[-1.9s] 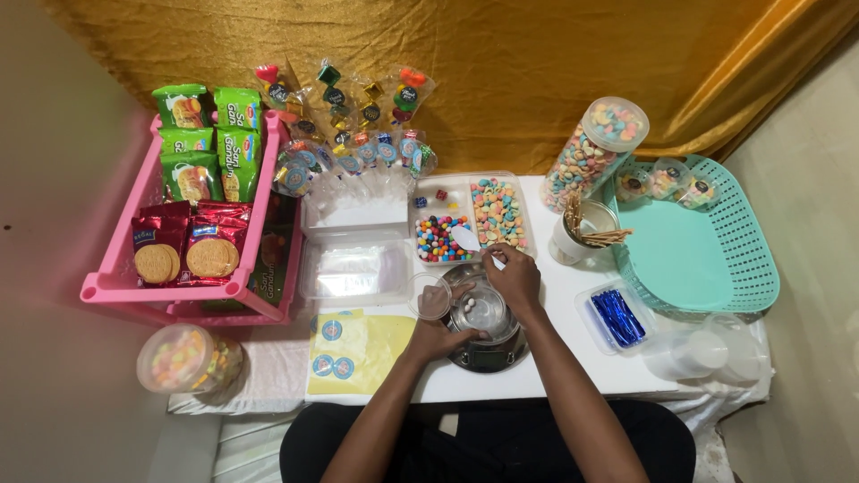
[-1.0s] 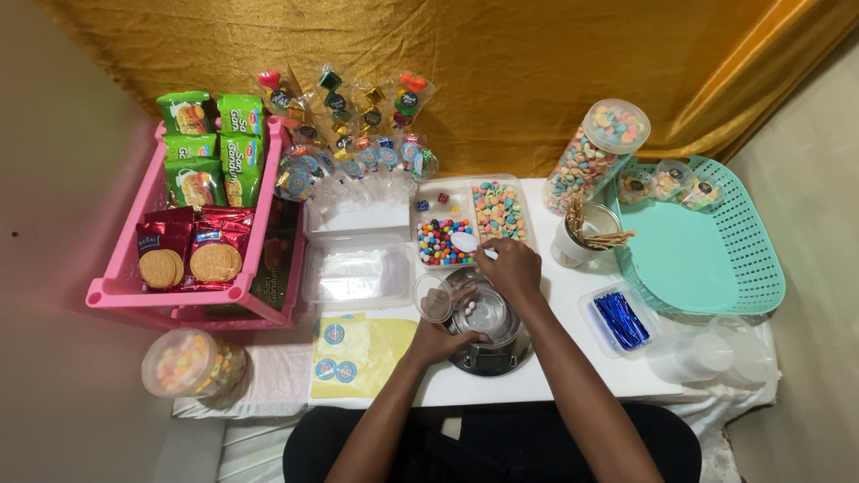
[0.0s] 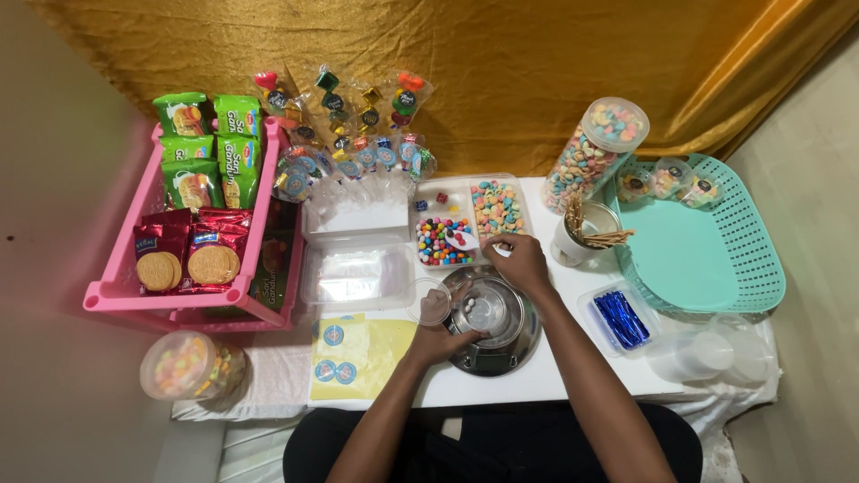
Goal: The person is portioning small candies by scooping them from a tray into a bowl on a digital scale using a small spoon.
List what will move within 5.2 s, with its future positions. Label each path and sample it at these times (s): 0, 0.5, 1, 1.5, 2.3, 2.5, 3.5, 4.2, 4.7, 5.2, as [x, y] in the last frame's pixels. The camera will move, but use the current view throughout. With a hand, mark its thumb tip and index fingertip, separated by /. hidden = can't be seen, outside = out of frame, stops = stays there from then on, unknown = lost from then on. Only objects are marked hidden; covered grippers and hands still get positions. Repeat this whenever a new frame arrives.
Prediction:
small white plastic spoon: [478, 244] [490, 252] [504, 292] [502, 311] [498, 315] [500, 314] [476, 255] [470, 245] [471, 247] [478, 252]
right hand: [488, 247]/[488, 243] [499, 255]/[498, 251] [519, 295]/[519, 289] [515, 315]/[517, 311] [513, 318]/[518, 314] [513, 321]/[519, 315] [485, 258]/[490, 259] [478, 250]/[479, 247] [476, 252]/[479, 248] [487, 255]/[489, 252]

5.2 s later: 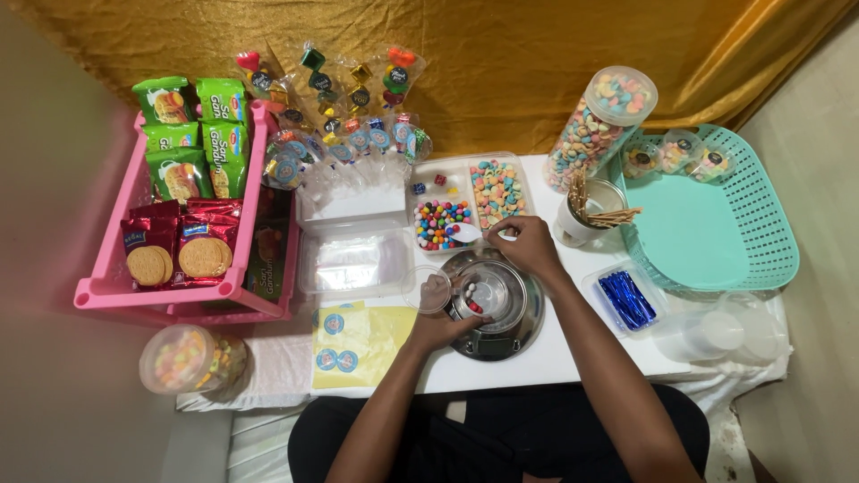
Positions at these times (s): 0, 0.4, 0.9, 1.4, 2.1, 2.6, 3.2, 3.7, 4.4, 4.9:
small white plastic spoon: [481, 233] [501, 271] [510, 297] [505, 297] [499, 304] [488, 292] [518, 283] [510, 293] [493, 236] [488, 222]
right hand: [490, 237]/[491, 233] [514, 274]/[514, 268] [524, 296]/[528, 296] [521, 294]/[528, 295] [517, 304]/[526, 306] [507, 280]/[512, 289] [533, 284]/[536, 281] [524, 301]/[526, 297] [505, 242]/[505, 235] [498, 226]/[496, 222]

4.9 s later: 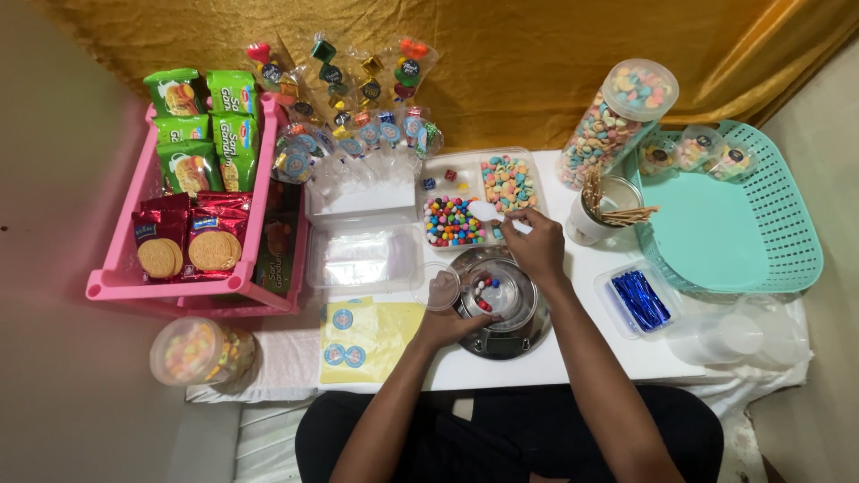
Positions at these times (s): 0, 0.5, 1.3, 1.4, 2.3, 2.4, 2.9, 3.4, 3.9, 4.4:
small white plastic spoon: [498, 217] [488, 209] [482, 210] [484, 211] [493, 219] [496, 221] [521, 270] [519, 284] stops
right hand: [508, 221]/[507, 217] [499, 216]/[498, 213] [488, 215]/[487, 208] [491, 214]/[488, 208] [505, 225]/[502, 219] [511, 229]/[508, 221] [541, 272]/[538, 266] [540, 289]/[536, 279] [542, 285]/[545, 279] [538, 290]/[544, 283]

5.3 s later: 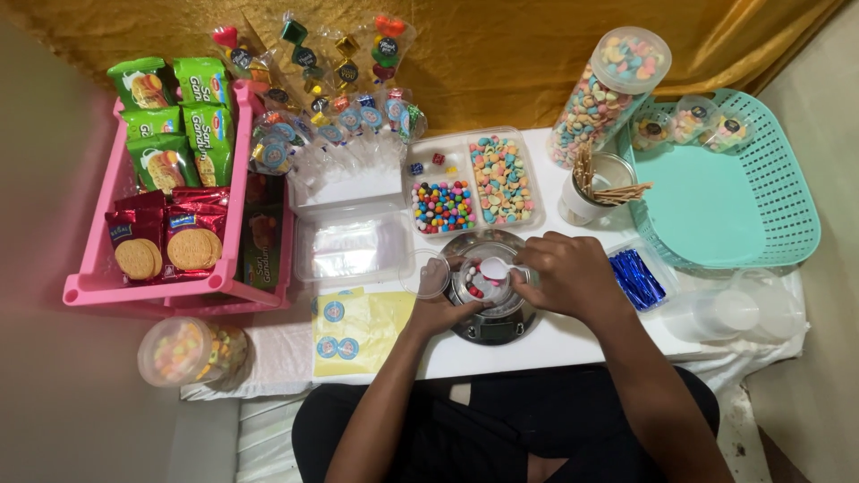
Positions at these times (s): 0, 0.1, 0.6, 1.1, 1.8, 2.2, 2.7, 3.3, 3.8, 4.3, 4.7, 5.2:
right hand: [516, 271]/[522, 262] [517, 278]/[522, 267] [515, 276]/[521, 265] [506, 279]/[510, 276] [515, 275]/[515, 266] [526, 272]/[528, 263] [514, 273]/[514, 267] [519, 269]/[518, 262] [520, 278]/[518, 269] [526, 271]/[530, 266] [514, 279]/[522, 273] [511, 272]/[515, 265]

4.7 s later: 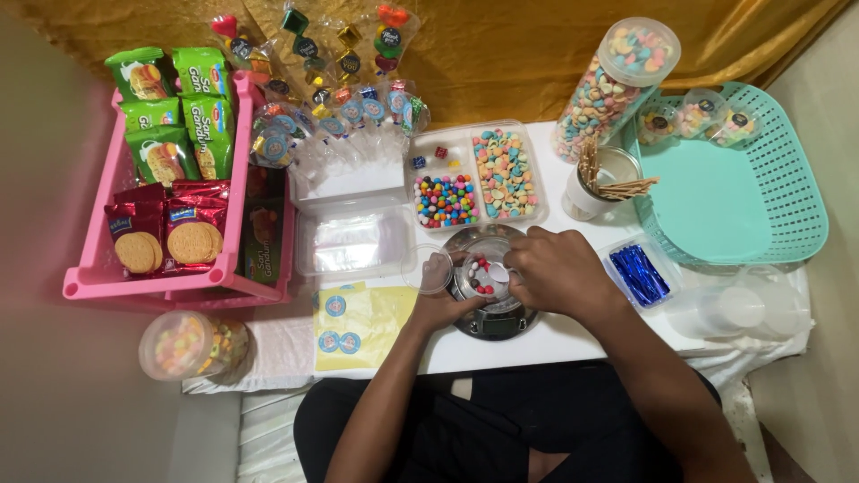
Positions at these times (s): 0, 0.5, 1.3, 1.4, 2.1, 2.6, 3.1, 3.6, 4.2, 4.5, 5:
small white plastic spoon: [502, 272] [498, 266] [509, 246] [515, 236] [499, 208] [503, 209] [499, 210] [500, 207] [499, 208] [496, 207] [481, 193]
right hand: [517, 276]/[525, 270] [513, 269]/[517, 261] [529, 256]/[533, 244] [539, 244]/[544, 235] [508, 215]/[511, 207] [511, 219]/[511, 214] [507, 221]/[510, 217] [508, 219]/[508, 214] [508, 219]/[508, 214] [506, 218]/[507, 213] [492, 201]/[494, 196]

